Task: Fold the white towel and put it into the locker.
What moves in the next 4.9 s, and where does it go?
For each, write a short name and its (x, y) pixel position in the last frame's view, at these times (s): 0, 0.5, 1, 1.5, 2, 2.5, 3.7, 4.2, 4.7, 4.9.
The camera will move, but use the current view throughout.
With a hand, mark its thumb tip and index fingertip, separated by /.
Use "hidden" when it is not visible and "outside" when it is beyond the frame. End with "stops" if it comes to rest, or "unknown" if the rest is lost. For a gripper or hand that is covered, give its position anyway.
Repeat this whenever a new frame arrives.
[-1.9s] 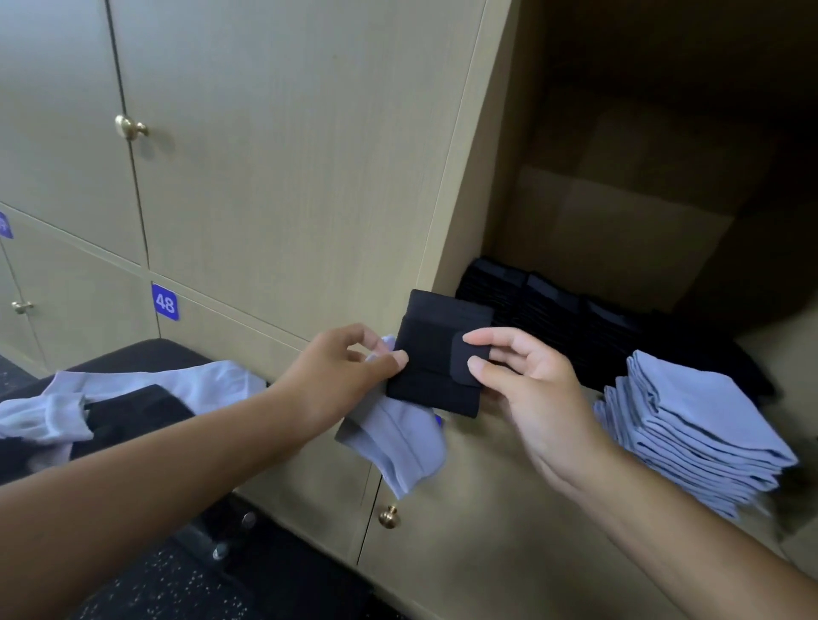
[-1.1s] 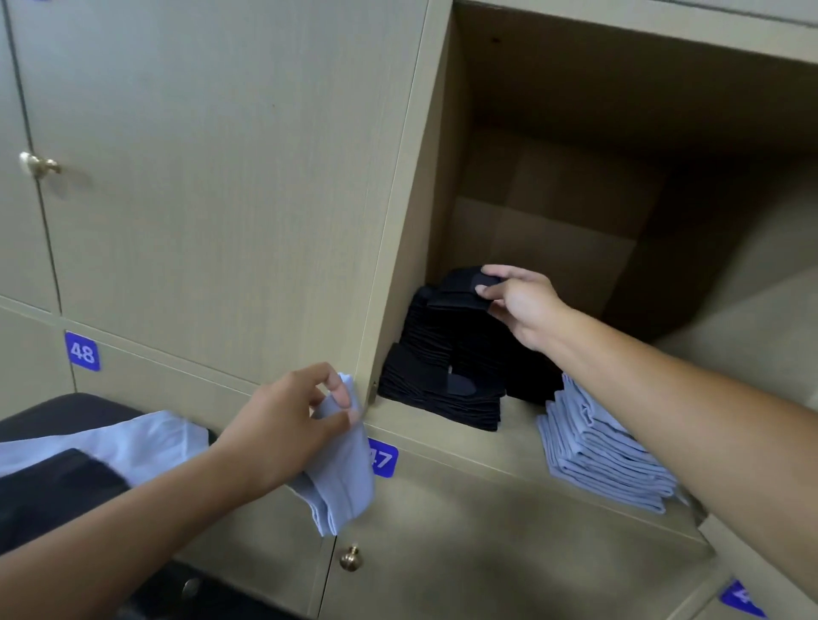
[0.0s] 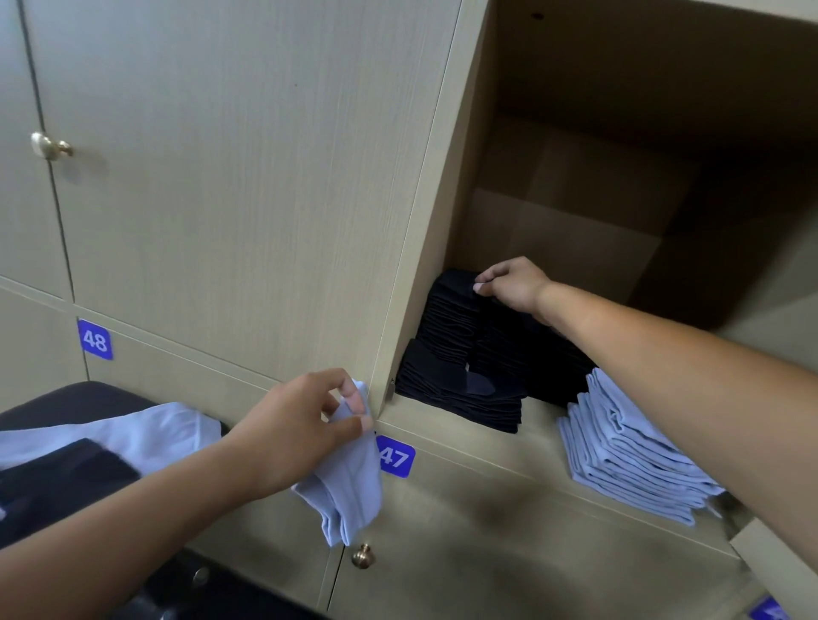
white towel: (345, 470) (347, 464) (349, 519) (385, 511) (399, 504) (392, 518) (431, 442) (500, 422) (631, 411) (676, 394)
left hand: (370, 410)/(359, 413) (363, 432)/(363, 398) (370, 434)/(360, 405) (373, 388)/(381, 394) (370, 428)/(362, 413) (364, 401)/(358, 407) (378, 430)/(387, 356) (425, 412)/(422, 327) (516, 392)/(518, 320) (555, 383)/(554, 332)
right hand: (471, 289)/(471, 285) (490, 310)/(481, 299) (389, 459)/(379, 438) (386, 449)/(384, 411) (396, 428)/(385, 428) (382, 436)/(371, 440) (442, 387)/(463, 364) (484, 383)/(480, 362) (583, 413)/(572, 351) (627, 389)/(629, 340)

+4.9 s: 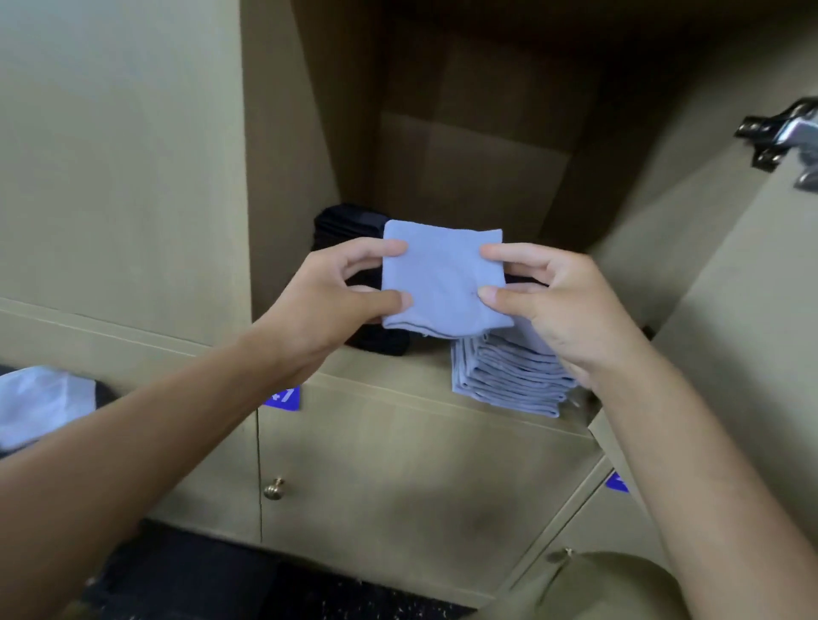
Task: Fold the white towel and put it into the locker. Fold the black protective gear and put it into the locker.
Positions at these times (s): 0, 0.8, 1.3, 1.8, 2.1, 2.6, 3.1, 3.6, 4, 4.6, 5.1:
white towel: (444, 279) (530, 296) (523, 309) stops
left hand: (405, 297)/(408, 246) (508, 301)/(495, 272) (504, 312)/(491, 291) (451, 297)/(449, 283) (393, 321)/(396, 319) (294, 388)/(288, 386) (63, 391)/(58, 395) outside outside outside outside
right hand: (479, 296)/(482, 248) (569, 306)/(562, 281) (563, 319)/(559, 324) (538, 292)/(529, 291) (484, 290)/(485, 300) (354, 352)/(353, 341) (188, 402)/(187, 394) (65, 432)/(62, 415) (72, 440)/(72, 423) (41, 441)/(47, 413) outside

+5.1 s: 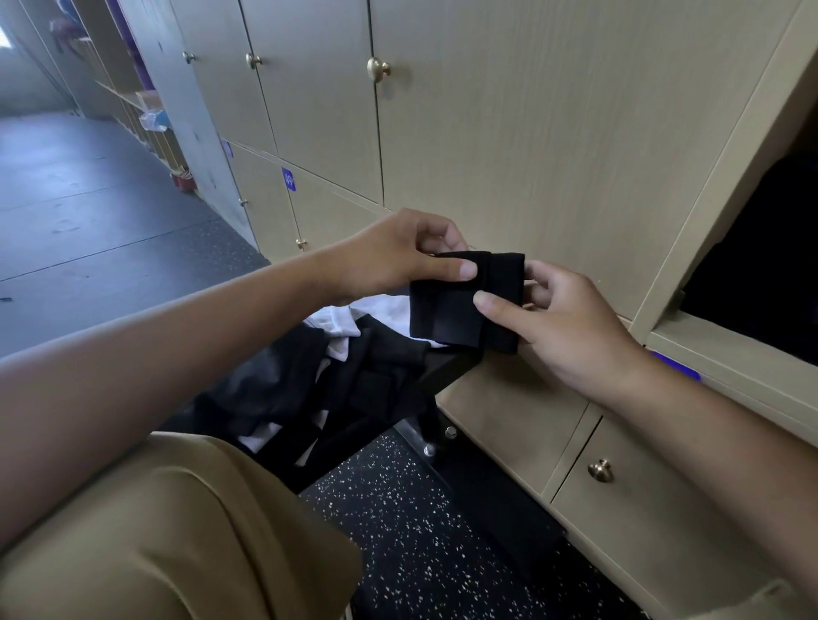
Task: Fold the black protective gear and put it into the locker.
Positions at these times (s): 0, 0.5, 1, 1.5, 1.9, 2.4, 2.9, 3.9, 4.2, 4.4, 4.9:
black velcro wrist wrap: (467, 299) (451, 319) (464, 318) (518, 301) (590, 277) (678, 273) (750, 295) outside outside outside outside
black protective sleeve: (275, 373) (275, 373) (264, 369) (294, 321) (407, 265) (515, 342) (591, 367) (775, 435) (792, 438) (772, 418) (719, 404)
left hand: (470, 273)/(457, 273) (356, 313)/(353, 298) (319, 345)/(317, 328) (348, 276)/(344, 266) (425, 206)/(412, 193) (526, 267)/(522, 261) (620, 266)/(616, 284) outside/(777, 305) outside/(799, 345) outside/(760, 325) (789, 256)/(744, 295)
right hand: (475, 295)/(481, 275) (459, 309)/(457, 299) (471, 305)/(472, 295) (531, 290)/(528, 273) (607, 271)/(605, 251) (712, 286)/(710, 259) (787, 312)/(800, 257) outside outside outside outside

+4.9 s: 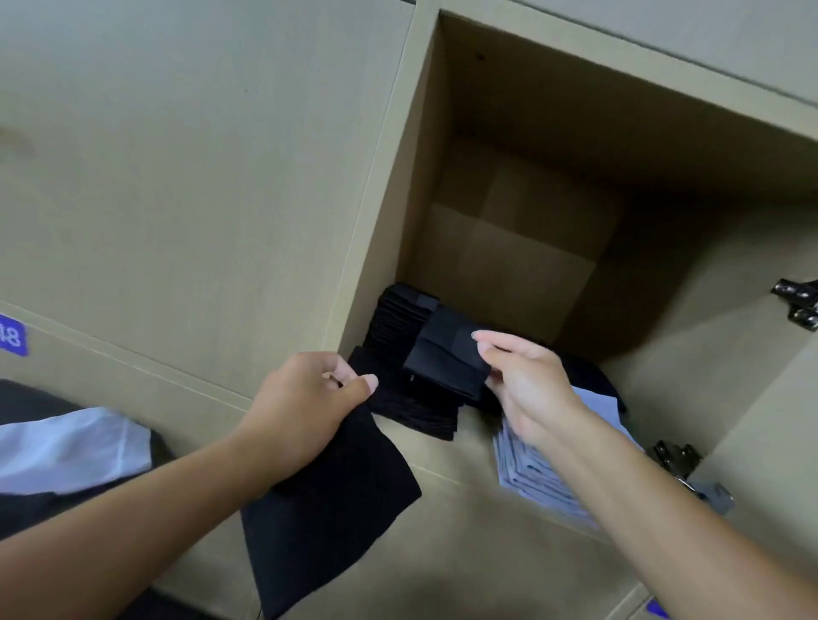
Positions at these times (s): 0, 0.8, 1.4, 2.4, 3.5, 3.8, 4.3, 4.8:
black velcro wrist wrap: (451, 353) (464, 316) stops
black protective sleeve: (326, 509) (283, 504) (279, 490) (393, 422) (438, 405) (461, 402) (479, 390) (578, 330)
left hand: (375, 371)/(356, 399) (343, 366)/(321, 394) (329, 350)/(308, 385) (357, 391)/(342, 401) (406, 399)/(417, 364) (425, 392)/(441, 358) (443, 389)/(457, 359) (458, 403)/(460, 393)
right hand: (478, 348)/(470, 337) (480, 317)/(477, 308) (448, 329)/(440, 321) (429, 390)/(429, 373) (472, 365)/(460, 391) (488, 371)/(490, 374) (487, 401)/(481, 364) (579, 341)/(579, 314)

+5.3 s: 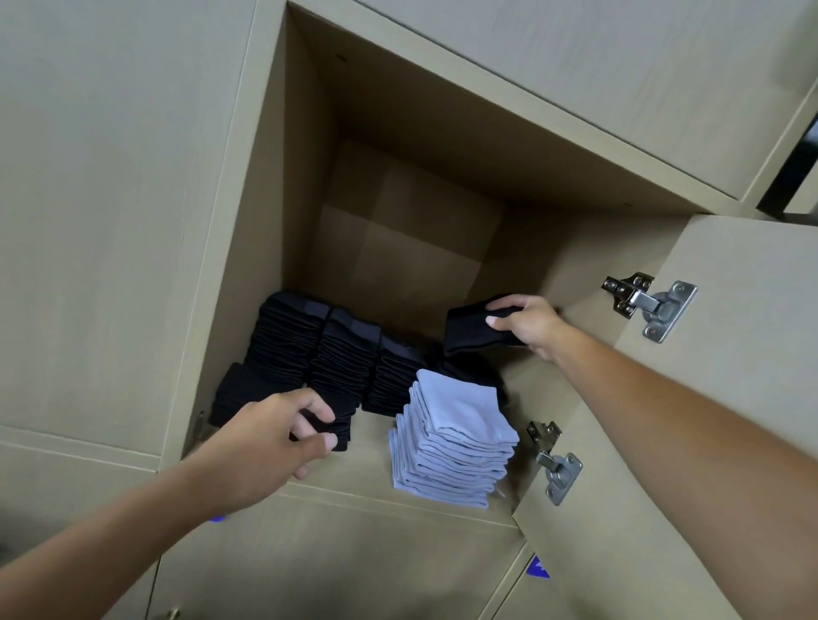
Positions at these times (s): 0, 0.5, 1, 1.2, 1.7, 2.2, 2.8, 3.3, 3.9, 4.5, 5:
black protective sleeve: (486, 326) (473, 340) (466, 350) (467, 362) (462, 363) stops
left hand: (335, 433)/(337, 420) (342, 436)/(342, 416) (340, 444)/(340, 434) (339, 451)/(339, 447) (321, 462)/(322, 463) (254, 513)/(244, 510) (234, 504)/(223, 504) (188, 549)/(172, 549) outside outside outside
right hand: (486, 322)/(485, 309) (482, 341)/(476, 326) (481, 353)/(476, 342) (475, 350)/(481, 344) (443, 358)/(458, 356) (456, 359)/(467, 359) (437, 349)/(437, 347) (259, 484)/(249, 474) outside outside outside

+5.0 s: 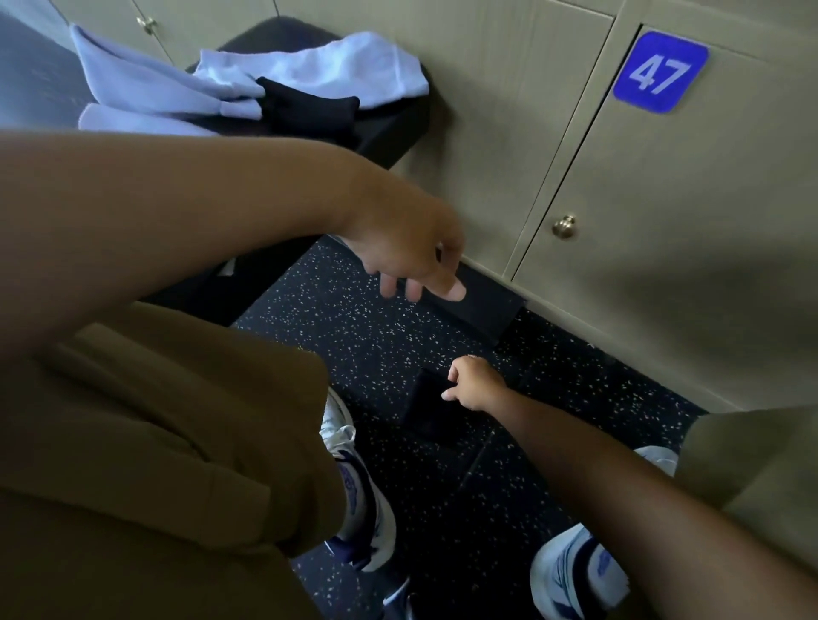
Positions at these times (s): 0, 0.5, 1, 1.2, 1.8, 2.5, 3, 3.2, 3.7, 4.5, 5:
black velcro wrist wrap: (436, 407) (458, 328) (584, 233) outside outside hidden hidden hidden hidden outside outside
left hand: (463, 295)/(442, 290) (473, 279)/(449, 272) (532, 121)/(492, 134) outside/(505, 35) outside outside outside outside outside outside outside
right hand: (442, 391)/(452, 377) (461, 310)/(466, 290) (574, 210)/(595, 188) (688, 38)/outside outside outside outside outside unknown

